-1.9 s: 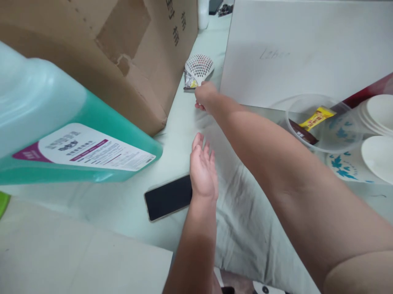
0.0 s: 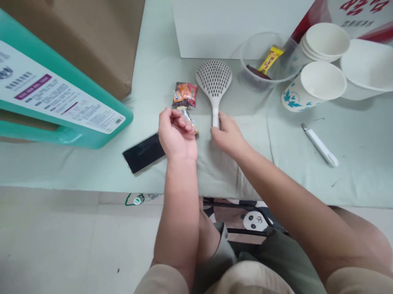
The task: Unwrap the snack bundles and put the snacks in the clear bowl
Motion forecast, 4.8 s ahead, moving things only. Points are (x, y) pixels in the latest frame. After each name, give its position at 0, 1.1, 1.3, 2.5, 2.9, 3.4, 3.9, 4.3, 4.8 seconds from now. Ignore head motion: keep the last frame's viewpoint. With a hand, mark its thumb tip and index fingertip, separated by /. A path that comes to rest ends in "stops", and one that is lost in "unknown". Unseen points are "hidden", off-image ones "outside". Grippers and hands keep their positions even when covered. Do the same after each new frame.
brown and yellow snack packets: (187, 120) (251, 124) (286, 133) (313, 128) (304, 122) (286, 110) (312, 127) (349, 141) (288, 124)
clear plastic wrap: (187, 120) (252, 120) (287, 131) (315, 126) (305, 121) (286, 109) (313, 126) (350, 139) (327, 134)
white utility knife: (320, 145) (320, 145) (320, 145) (308, 143) (302, 145) (302, 146) (319, 135) (349, 140) (349, 140)
left hand: (165, 105)/(175, 117) (251, 114)/(248, 116) (291, 131)/(287, 129) (289, 117)/(283, 111) (282, 109)/(275, 103) (256, 98)/(263, 89) (289, 113)/(282, 108) (319, 131)/(302, 124) (266, 106)/(267, 107)
right hand: (216, 131)/(212, 119) (241, 132)/(247, 123) (280, 142)/(283, 136) (303, 154)/(296, 134) (297, 160)/(286, 139) (294, 165)/(280, 146) (315, 143)/(313, 136) (303, 147)/(299, 147) (296, 163)/(298, 167)

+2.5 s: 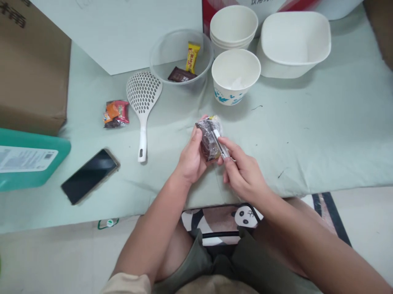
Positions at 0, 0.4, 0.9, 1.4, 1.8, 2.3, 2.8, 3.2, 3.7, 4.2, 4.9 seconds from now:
brown and yellow snack packets: (209, 137) (201, 132) (179, 123) (201, 136) (220, 148) (193, 132) (217, 156) (219, 158) (213, 176) (220, 150) (211, 147)
clear plastic wrap: (210, 135) (201, 131) (179, 122) (202, 134) (220, 146) (199, 143) (217, 170) (218, 167) (213, 173) (220, 135) (209, 134)
white utility knife: (222, 149) (214, 153) (210, 156) (249, 133) (254, 140) stops
left hand: (201, 124)/(208, 115) (192, 118)/(195, 109) (161, 113)/(171, 100) (194, 123)/(199, 114) (221, 137)/(220, 128) (177, 117)/(189, 114) (223, 143)/(229, 138) (226, 146)/(228, 139) (224, 161)/(229, 167) (227, 149)/(216, 130) (214, 140)/(204, 125)
right hand: (225, 160)/(214, 141) (220, 167)/(205, 147) (218, 173)/(200, 156) (251, 140)/(250, 132) (225, 152)/(222, 153) (216, 172)/(218, 176) (222, 156)/(221, 154) (234, 152)/(234, 156) (249, 137)/(248, 136) (224, 154)/(230, 154) (224, 159)/(229, 166)

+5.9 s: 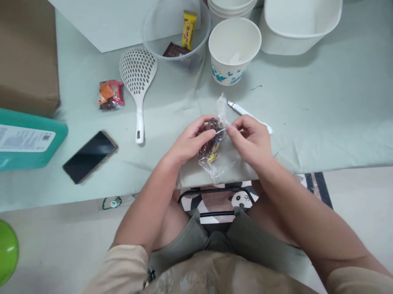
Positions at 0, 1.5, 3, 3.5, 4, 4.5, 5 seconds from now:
brown and yellow snack packets: (211, 140) (200, 133) (189, 122) (214, 128) (222, 121) (217, 124) (215, 127)
clear plastic wrap: (215, 143) (213, 123) (203, 110) (216, 109) (228, 102) (209, 130) (202, 124)
left hand: (217, 133)/(220, 122) (202, 120)/(201, 112) (190, 109)/(189, 105) (211, 115)/(213, 110) (219, 123)/(201, 117) (191, 115)/(187, 122) (183, 106)/(184, 119)
right hand: (225, 128)/(232, 136) (239, 112)/(243, 118) (237, 124)/(239, 127) (213, 139)/(219, 128) (215, 132)/(222, 124) (220, 127)/(219, 123) (220, 133)/(216, 127)

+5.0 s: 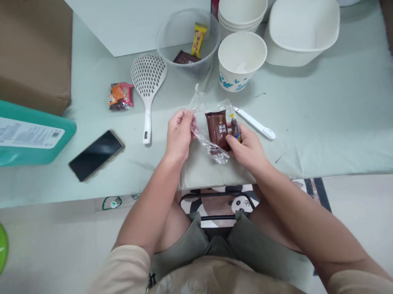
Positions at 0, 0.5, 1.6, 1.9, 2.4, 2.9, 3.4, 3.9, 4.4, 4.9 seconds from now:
brown and yellow snack packets: (222, 131) (220, 128) (239, 127) (249, 125) (260, 123) (264, 124) (204, 34) (188, 55) stops
clear plastic wrap: (209, 127) (207, 122) (208, 111) (202, 105) (201, 105) (209, 120) (193, 123) (186, 125) (214, 141) (231, 127)
left hand: (192, 109)/(193, 122) (189, 104)/(190, 117) (197, 106)/(206, 124) (184, 103)/(195, 119) (170, 104)/(179, 116) (183, 108)/(183, 117) (181, 115)/(168, 114) (175, 116)/(164, 113) (199, 134)/(189, 118) (219, 133)/(197, 109)
right hand: (226, 137)/(222, 131) (227, 133)/(225, 126) (231, 126)/(232, 119) (240, 119)/(244, 116) (246, 116)/(256, 114) (272, 113)/(255, 113) (190, 50)/(200, 42) (179, 64)/(185, 50) (225, 133)/(236, 115) (254, 111)/(260, 104)

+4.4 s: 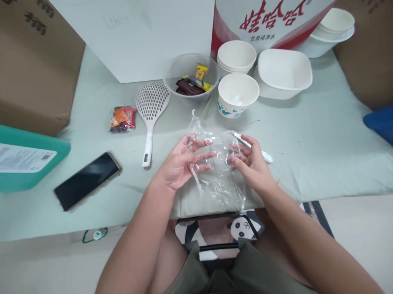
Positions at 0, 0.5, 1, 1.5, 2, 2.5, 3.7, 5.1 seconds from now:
clear plastic wrap: (218, 166) (233, 152) (233, 157) (227, 162) (212, 151) (207, 170) (204, 201) (217, 168)
left hand: (205, 161)/(194, 144) (224, 159)/(200, 133) (209, 168)/(210, 145) (209, 176)/(210, 141) (198, 178)/(198, 132) (177, 175)/(191, 154) (211, 184)/(210, 169) (185, 138)/(186, 139)
right hand: (228, 157)/(237, 139) (254, 138)/(259, 131) (263, 135)/(266, 131) (255, 136)/(256, 131) (236, 156)/(250, 128) (243, 158)/(245, 150) (219, 179)/(221, 179) (234, 146)/(235, 152)

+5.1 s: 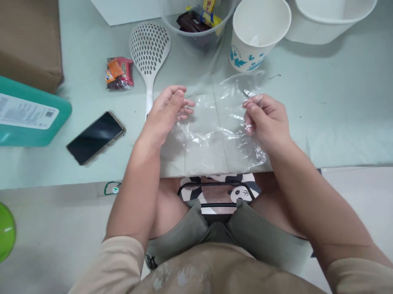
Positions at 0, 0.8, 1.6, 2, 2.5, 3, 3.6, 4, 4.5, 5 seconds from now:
clear plastic wrap: (221, 127) (217, 109) (215, 104) (211, 112) (209, 112) (211, 114) (217, 109) (214, 113) (216, 107) (212, 103)
left hand: (186, 87)/(187, 93) (182, 89)/(184, 101) (174, 82)/(180, 89) (181, 98)/(187, 93) (182, 106)/(185, 91) (179, 106)/(179, 101) (181, 111)/(182, 107) (179, 106)/(184, 103) (172, 99)/(179, 105) (151, 68)/(174, 101)
right hand: (242, 99)/(243, 110) (258, 91)/(250, 100) (233, 123)/(254, 77) (242, 110)/(242, 96) (241, 111)/(237, 100) (247, 110)/(246, 110) (250, 104)/(253, 103) (247, 108)/(248, 107) (264, 101)/(254, 115) (247, 111)/(249, 109)

